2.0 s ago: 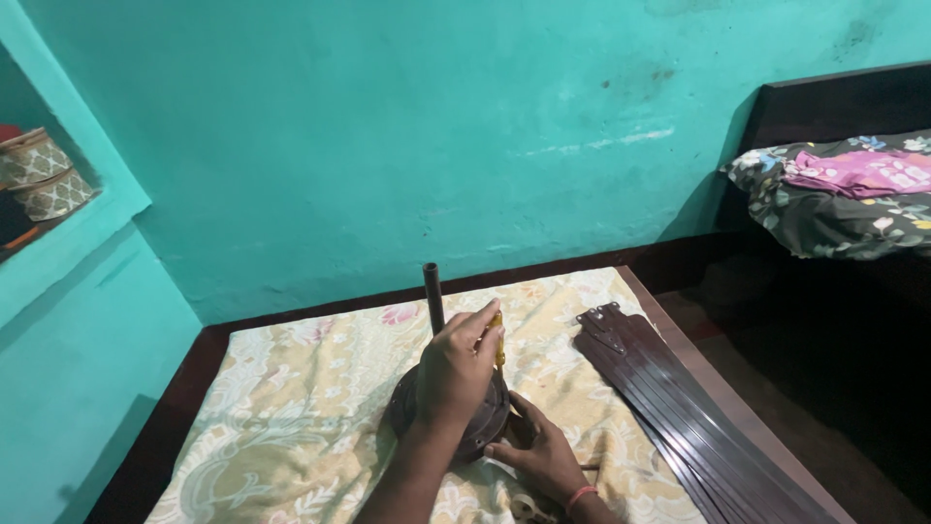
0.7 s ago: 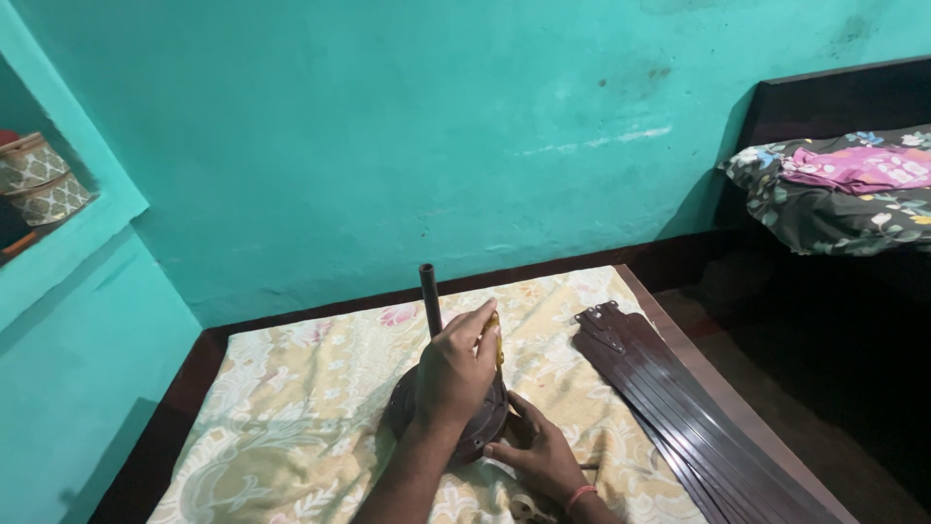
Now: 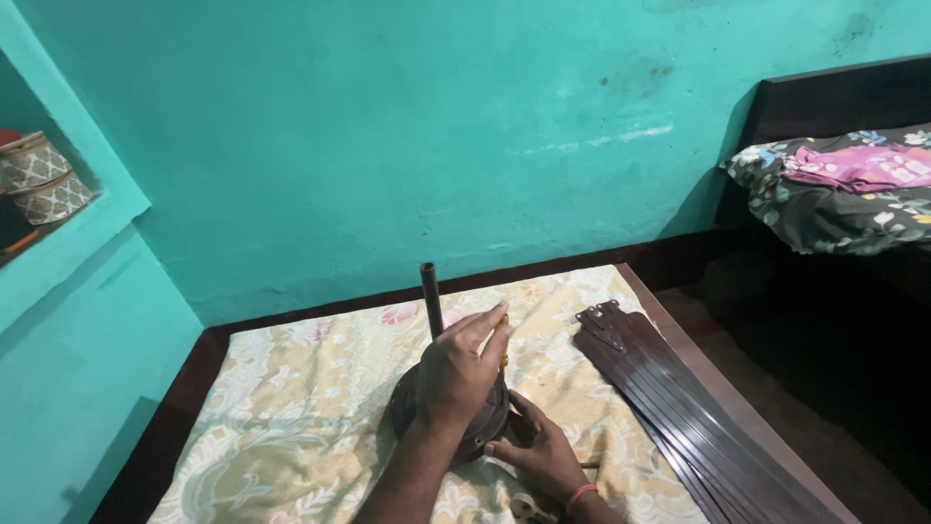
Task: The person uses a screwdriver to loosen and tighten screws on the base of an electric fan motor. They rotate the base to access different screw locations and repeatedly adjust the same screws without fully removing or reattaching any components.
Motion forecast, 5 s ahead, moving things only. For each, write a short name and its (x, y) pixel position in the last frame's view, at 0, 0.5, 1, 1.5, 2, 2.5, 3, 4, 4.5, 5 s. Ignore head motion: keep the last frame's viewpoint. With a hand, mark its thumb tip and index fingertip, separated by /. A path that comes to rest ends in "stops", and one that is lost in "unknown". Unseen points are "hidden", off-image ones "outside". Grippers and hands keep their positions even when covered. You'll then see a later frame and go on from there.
yellow-handled screwdriver: (503, 360) (501, 358) (502, 337) (502, 357) (502, 358) (499, 339) (497, 348) (500, 358) (502, 335) (422, 381)
left hand: (510, 330)/(503, 304) (505, 327)/(500, 304) (505, 327)/(501, 301) (499, 329)/(495, 303) (506, 332)/(501, 300) (506, 336)/(493, 303) (504, 337)/(493, 304) (505, 334)/(498, 300) (511, 335)/(510, 301) (411, 347)/(395, 309)

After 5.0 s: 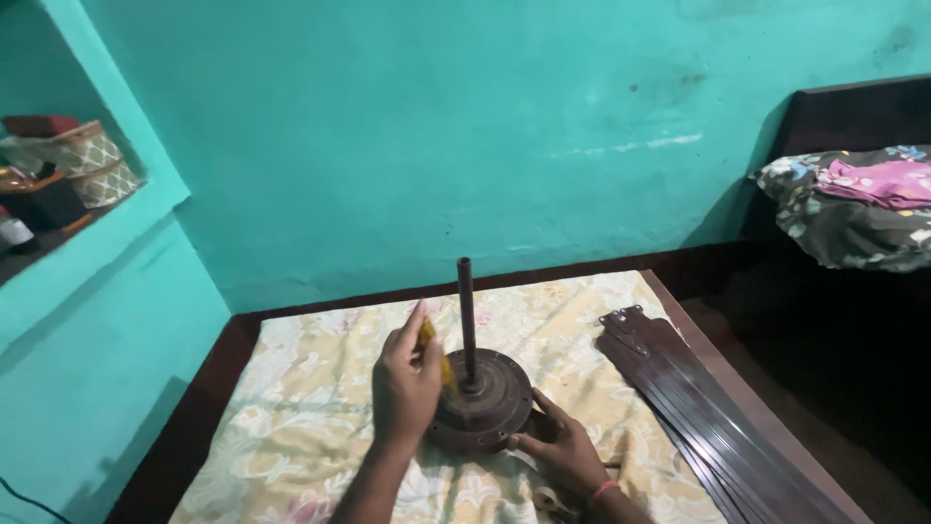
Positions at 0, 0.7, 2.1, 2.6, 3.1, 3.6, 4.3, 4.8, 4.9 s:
yellow-handled screwdriver: (447, 373) (579, 438) (613, 426) (628, 451) stops
left hand: (435, 340)/(420, 303) (566, 398)/(543, 367) (534, 424)/(541, 415) (451, 350)/(450, 339) (463, 353)/(455, 358) (450, 356)/(444, 363) (455, 373)/(457, 366) (458, 366)/(448, 355) (455, 364)/(451, 359)
right hand: (516, 439)/(528, 393) (579, 445)/(574, 433) (583, 460)/(587, 453) (482, 368)/(484, 365) (463, 381)/(470, 365) (470, 376)/(466, 364) (477, 374)/(475, 357) (479, 379)/(476, 357) (483, 378)/(477, 358)

